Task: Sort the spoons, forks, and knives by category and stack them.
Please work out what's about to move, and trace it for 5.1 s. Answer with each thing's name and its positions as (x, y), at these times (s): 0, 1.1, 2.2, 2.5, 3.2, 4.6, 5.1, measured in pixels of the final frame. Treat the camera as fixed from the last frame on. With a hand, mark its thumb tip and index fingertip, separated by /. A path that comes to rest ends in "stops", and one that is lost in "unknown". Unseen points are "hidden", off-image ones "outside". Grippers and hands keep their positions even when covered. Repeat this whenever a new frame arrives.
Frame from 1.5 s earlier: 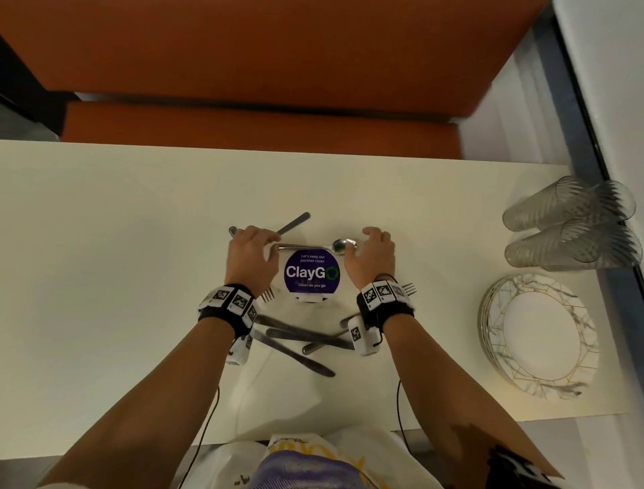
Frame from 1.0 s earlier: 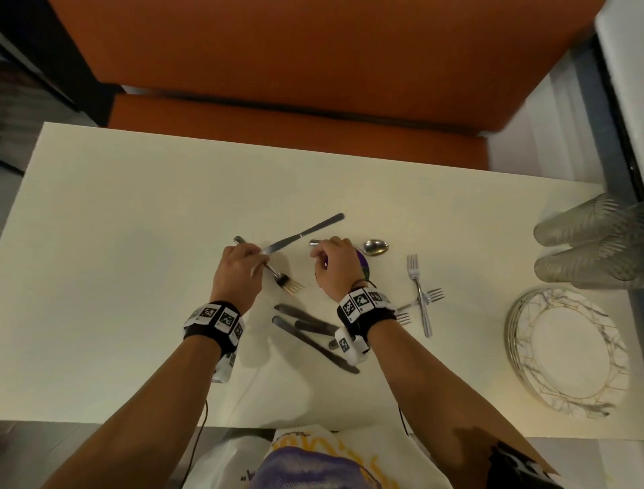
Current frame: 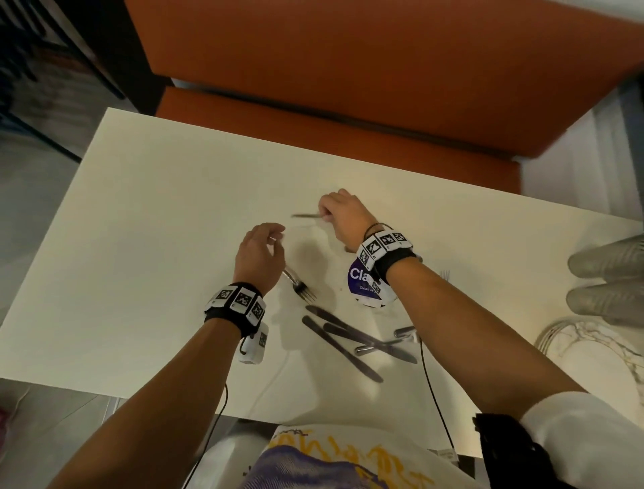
silver table knife: (320, 216) (326, 276) (316, 267) (315, 264) (336, 248) (360, 272) (357, 281)
silver table knife: (340, 324) (340, 324) (340, 323) (336, 326) (385, 266) (369, 274) (364, 284)
left hand: (275, 244)/(283, 231) (316, 295)/(325, 304) (306, 288)/(316, 296) (303, 286)/(314, 293) (330, 271)/(340, 278) (350, 283)/(364, 297) (344, 298)/(350, 311)
right hand: (331, 215)/(325, 217) (346, 328)/(346, 317) (338, 326)/(350, 319) (332, 326)/(342, 321) (387, 261)/(384, 260) (400, 250)/(391, 265) (393, 268)/(391, 262)

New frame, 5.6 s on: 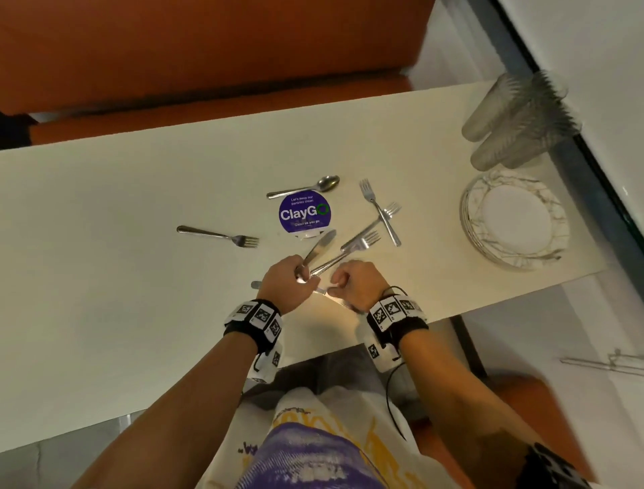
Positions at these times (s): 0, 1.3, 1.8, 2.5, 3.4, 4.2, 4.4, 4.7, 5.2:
silver table knife: (311, 255) (302, 193) (318, 190) (310, 211) (292, 249) (299, 212) (301, 200) (306, 198) (312, 202)
silver table knife: hidden (333, 231) (322, 185) (312, 208) hidden hidden hidden hidden hidden
silver table knife: (301, 291) (301, 291) (301, 291) (301, 291) (311, 291) (322, 245) (319, 218) (312, 212) (310, 209)
left hand: (317, 279)/(306, 278) (291, 209)/(302, 223) (308, 197)/(320, 210) (304, 204)/(318, 224) (287, 260)/(294, 272) (288, 225)/(296, 238) (291, 218)/(302, 230) (298, 210)/(309, 221) (306, 209)/(320, 219)
right hand: (331, 291)/(335, 285) (348, 203)/(346, 204) (327, 160)/(337, 144) (318, 175)/(328, 171) (321, 297)/(323, 290) (330, 226)/(327, 225) (339, 200)/(333, 196) (331, 186)/(333, 177) (324, 181)/(326, 156)

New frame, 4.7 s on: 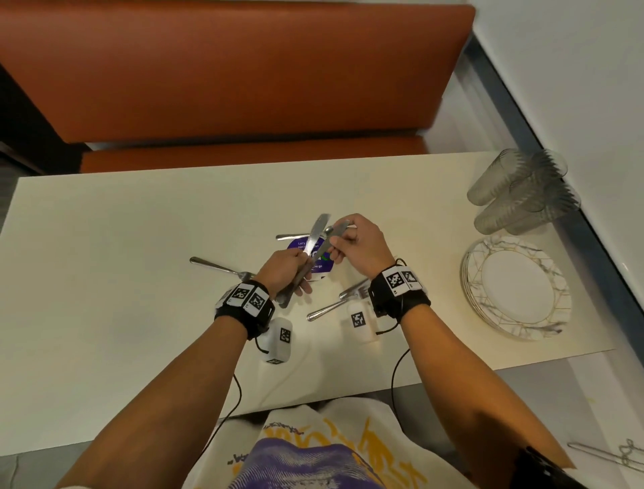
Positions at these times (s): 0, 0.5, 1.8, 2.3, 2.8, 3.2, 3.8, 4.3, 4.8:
silver fork: (375, 246) (375, 246) (375, 246) (375, 246) (375, 246) (375, 246) (375, 246) (388, 257) (364, 241)
left hand: (302, 256)/(311, 268) (309, 256)/(321, 266) (295, 261)/(289, 259) (284, 253)/(284, 255) (281, 254)/(281, 253) (283, 257)/(279, 252) (306, 253)/(305, 260) (324, 260)/(325, 264) (357, 247)/(364, 250)
right hand: (334, 239)/(336, 231) (328, 233)/(332, 211) (347, 252)/(346, 259) (336, 246)/(337, 257) (338, 240)/(349, 240) (346, 250)/(348, 242) (376, 267)/(382, 265) (388, 261)/(390, 263) (363, 250)/(359, 252)

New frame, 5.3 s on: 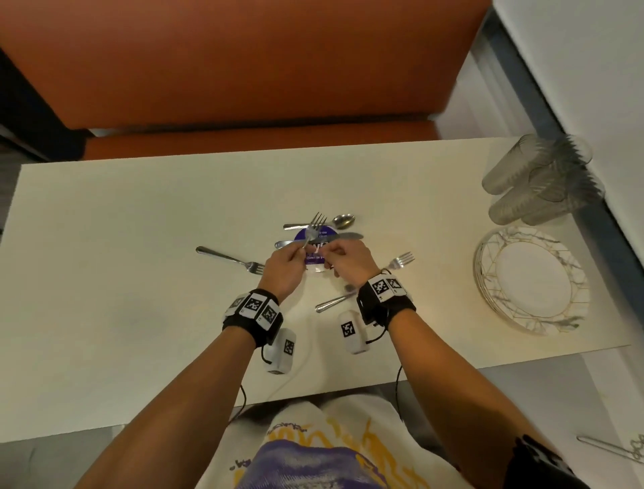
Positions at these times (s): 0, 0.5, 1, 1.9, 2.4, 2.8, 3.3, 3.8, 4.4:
silver fork: (306, 241) (226, 247) (243, 220) (323, 245) (350, 239) (361, 245) (353, 220) (364, 240) (354, 242)
silver fork: (233, 259) (233, 259) (260, 250) (327, 243) hidden hidden hidden hidden hidden
silver fork: (384, 269) (384, 269) (384, 269) (384, 269) (384, 269) (381, 270) (373, 249) (360, 241) hidden
left hand: (300, 249)/(314, 247) (225, 256)/(241, 260) (240, 229)/(254, 235) (318, 241)/(333, 254) (340, 246)/(350, 259) (345, 253)/(357, 265) (340, 236)/(351, 245) (354, 240)/(366, 255) (341, 252)/(346, 260)
right hand: (324, 249)/(320, 253) (253, 270)/(279, 265) (281, 247)/(288, 246) (352, 215)/(355, 211) (381, 217)/(376, 218) (408, 256)/(415, 256) (403, 225)/(404, 225) (384, 216)/(386, 210) (393, 231)/(387, 232)

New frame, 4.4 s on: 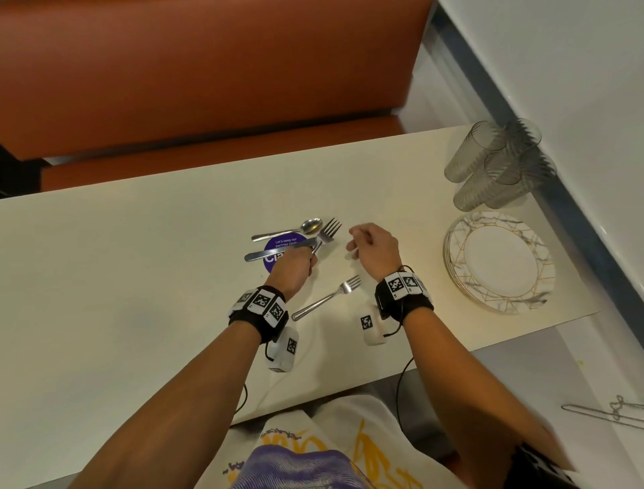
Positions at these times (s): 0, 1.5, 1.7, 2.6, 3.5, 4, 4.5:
silver fork: (316, 248) (304, 254) (304, 252) (309, 254) (295, 265) (294, 261) (298, 259)
silver fork: (327, 298) (306, 252) (306, 251) hidden hidden hidden hidden
left hand: (308, 258)/(313, 266) (301, 254)/(311, 267) (300, 253)/(308, 265) (306, 258)/(307, 270) (267, 276)/(272, 270) (263, 275)/(266, 266) (267, 275)/(265, 263)
right hand: (358, 231)/(353, 232) (326, 228)/(328, 227) (326, 228)/(328, 224) (333, 233)/(319, 233) (332, 258)/(324, 256) (325, 255)/(320, 255) (328, 256)/(328, 250)

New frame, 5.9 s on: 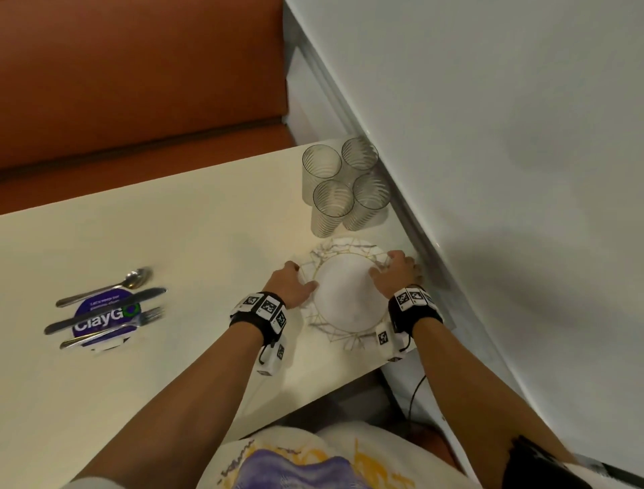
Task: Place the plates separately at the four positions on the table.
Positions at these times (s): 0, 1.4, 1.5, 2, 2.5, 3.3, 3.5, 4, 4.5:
white plate with marbled gold rim: (348, 292) (180, 234) (193, 219) (215, 226) (202, 217) (202, 211) stops
white plate with marbled gold rim: hidden (80, 288) (50, 287) (8, 293) (52, 288) (101, 303) (136, 311) (244, 340) (251, 351)
stack of white marbled plates: (348, 296) (82, 293) (52, 292) (12, 297) (54, 292) (105, 307) (91, 336) (47, 391) (50, 410)
left hand: (317, 281)/(294, 266) outside outside outside outside outside/(26, 322) outside/(4, 353) outside outside
right hand: (372, 271)/(389, 258) (223, 214)/(233, 212) (236, 208)/(245, 207) (248, 216)/(263, 225) (236, 214)/(253, 211) (138, 269)/(162, 241) (170, 276)/(192, 251) (283, 338)/(302, 329) (284, 357)/(310, 344)

